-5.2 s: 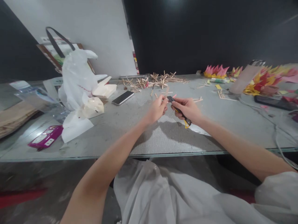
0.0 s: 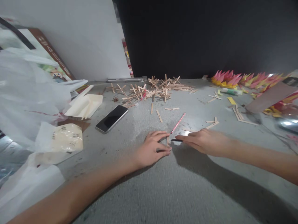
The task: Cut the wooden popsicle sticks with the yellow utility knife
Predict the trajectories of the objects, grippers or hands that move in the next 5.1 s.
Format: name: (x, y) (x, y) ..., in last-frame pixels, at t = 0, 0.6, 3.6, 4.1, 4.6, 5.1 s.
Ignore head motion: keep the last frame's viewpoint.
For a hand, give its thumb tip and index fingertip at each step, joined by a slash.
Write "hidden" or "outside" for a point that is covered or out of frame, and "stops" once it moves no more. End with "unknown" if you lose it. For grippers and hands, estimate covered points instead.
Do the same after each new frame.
yellow and black utility knife: (181, 140) (179, 141) hidden hidden (170, 140) (197, 139)
left hand: (170, 153)/(173, 151) (170, 155)/(173, 152) (171, 157)/(169, 139) (171, 152)/(167, 134) (171, 151)/(167, 133) (171, 153)/(167, 131)

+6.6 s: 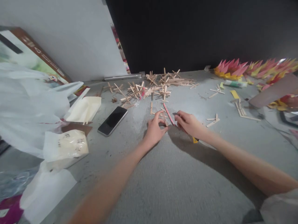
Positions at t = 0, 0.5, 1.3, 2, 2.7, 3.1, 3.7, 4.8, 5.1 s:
yellow and black utility knife: (188, 132) (183, 136) (184, 136) (184, 137) (185, 135) (184, 137) stops
left hand: (168, 128)/(165, 112) (168, 128)/(167, 113) (168, 128)/(167, 113) (168, 129)/(168, 113) (170, 127)/(166, 110) (170, 126)/(166, 111) (167, 128)/(168, 116) stops
right hand: (175, 116)/(179, 122) (170, 123)/(172, 130) (171, 124)/(172, 130) (171, 124)/(172, 130) (169, 120)/(170, 127) (170, 122)/(170, 129) (172, 125)/(172, 130) stops

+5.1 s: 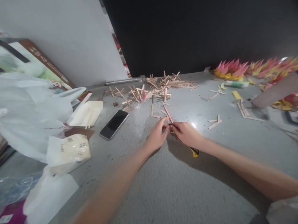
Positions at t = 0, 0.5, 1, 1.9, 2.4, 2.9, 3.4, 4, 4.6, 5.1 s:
yellow and black utility knife: (185, 141) (186, 141) (187, 140) (186, 139) (185, 132) (185, 135) (186, 138) (186, 141) (187, 144) (188, 144)
wooden popsicle stick: (169, 127) (168, 123) (168, 123) (168, 124) (168, 123) (169, 121) (169, 125) stops
left hand: (169, 127)/(170, 120) (170, 127)/(170, 119) (170, 126)/(170, 119) (170, 126)/(169, 119) (170, 130)/(170, 119) (171, 130)/(166, 113) (170, 129)/(166, 113) (169, 130)/(171, 120) (169, 130)/(173, 121) (170, 131)/(174, 121)
right hand: (172, 127)/(174, 134) (171, 127)/(172, 134) (170, 126)/(172, 132) (172, 126)/(174, 133) (170, 122)/(178, 128) (169, 127)/(176, 129) (173, 127)/(175, 133) (176, 129)/(175, 135) (177, 131)/(175, 136) (179, 133)/(176, 138)

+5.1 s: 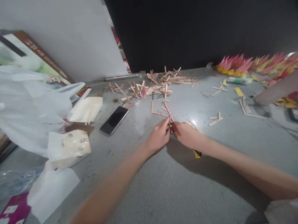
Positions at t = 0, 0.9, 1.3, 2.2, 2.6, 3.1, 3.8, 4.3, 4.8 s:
wooden popsicle stick: (170, 121) (169, 120) (169, 120) (169, 121) (169, 118) stops
left hand: (170, 128)/(174, 118) (170, 121)/(170, 127) (169, 122)/(169, 129) (169, 122)/(167, 132) (168, 121)/(167, 131) (168, 120)/(167, 131) (167, 119)/(168, 129) (168, 120)/(167, 130) (169, 121)/(168, 130)
right hand: (178, 130)/(175, 134) (171, 121)/(174, 128) (171, 121)/(175, 128) (170, 122)/(176, 129) (168, 122)/(174, 129) stops

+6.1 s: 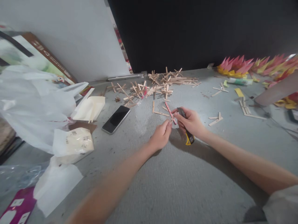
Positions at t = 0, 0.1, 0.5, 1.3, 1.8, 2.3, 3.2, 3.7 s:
yellow and black utility knife: (186, 126) (186, 127) (186, 126) (195, 123) (198, 133) (197, 137) (197, 139) (196, 133)
wooden popsicle stick: (172, 120) (172, 120) (174, 121) (173, 125) (174, 128) (173, 128) (174, 129) (172, 130)
left hand: (172, 124)/(169, 131) (172, 123)/(168, 132) (173, 124)/(171, 134) (174, 129)/(176, 122) (176, 131)/(175, 127) (178, 133)/(174, 129) (178, 132)/(174, 130) (181, 133)/(173, 128)
right hand: (174, 113)/(173, 115) (174, 113)/(174, 116) (175, 112)/(179, 118) (183, 114)/(184, 115) (182, 128)/(188, 133) (180, 130)/(184, 137) (180, 130)/(183, 136) (182, 137)/(185, 136)

